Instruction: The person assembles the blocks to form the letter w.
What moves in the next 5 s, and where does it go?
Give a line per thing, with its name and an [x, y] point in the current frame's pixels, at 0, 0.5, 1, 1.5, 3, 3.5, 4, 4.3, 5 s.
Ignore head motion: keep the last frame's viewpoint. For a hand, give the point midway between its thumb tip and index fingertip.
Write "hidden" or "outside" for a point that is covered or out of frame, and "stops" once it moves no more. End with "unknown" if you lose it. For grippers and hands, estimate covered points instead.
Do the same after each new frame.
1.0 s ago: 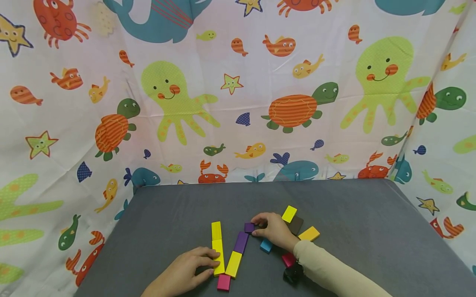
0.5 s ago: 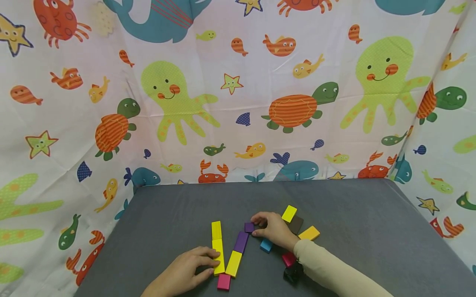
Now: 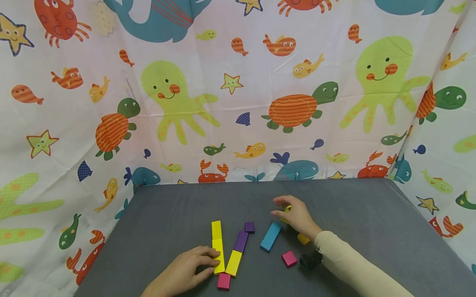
yellow rectangular block: [287, 214] [289, 213] [289, 213] [259, 229] [258, 242] stops
right hand: [274, 206] [290, 213] [290, 213] [262, 227] [260, 239] [260, 239] [260, 239] [260, 239] [263, 232]

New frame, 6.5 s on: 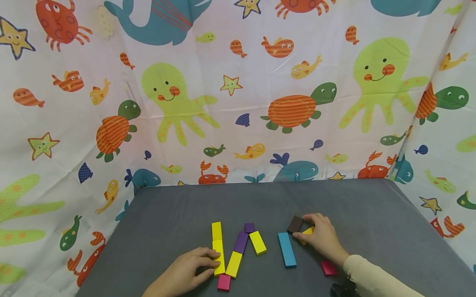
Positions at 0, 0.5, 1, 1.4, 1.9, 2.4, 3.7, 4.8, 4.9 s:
dark brown block: [295, 225] [295, 225] [296, 224] [296, 222] [280, 233] [268, 259] [267, 264] stops
right hand: [299, 225] [299, 225] [300, 224] [299, 222] [283, 232] [271, 254] [269, 261] [301, 240] [308, 243]

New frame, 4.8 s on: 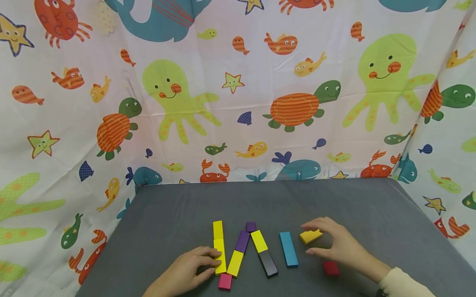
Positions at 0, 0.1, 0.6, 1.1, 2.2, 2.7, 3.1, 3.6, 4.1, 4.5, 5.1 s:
small pink square block: [331, 268] [331, 268] [331, 268] [331, 269] [290, 275] [281, 283] stops
right hand: [303, 240] [310, 243] [332, 264] [334, 267] [294, 275] [285, 283] [284, 283] [290, 257] [292, 245] stops

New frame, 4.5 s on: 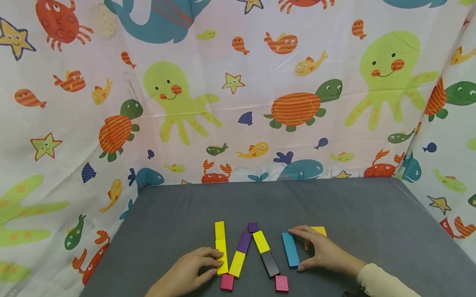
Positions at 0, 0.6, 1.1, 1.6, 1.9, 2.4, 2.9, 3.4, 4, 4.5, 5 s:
long blue block: [291, 250] [291, 250] [291, 253] [291, 257] stops
right hand: [293, 246] [292, 247] [293, 249] [293, 256] [292, 257] [292, 259] [291, 259] [307, 237] [317, 232] stops

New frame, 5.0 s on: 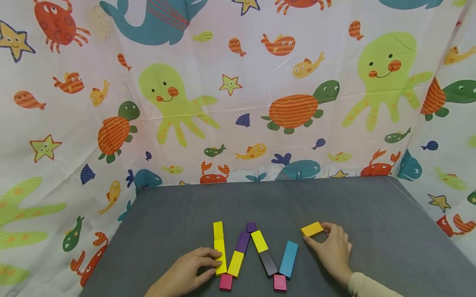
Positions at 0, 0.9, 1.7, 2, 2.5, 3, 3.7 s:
orange-yellow rectangular block: [312, 229] [312, 234] [309, 230] [307, 230] [301, 231] [296, 235] [296, 237]
right hand: [313, 231] [314, 234] [311, 231] [309, 230] [304, 230] [299, 234] [298, 236]

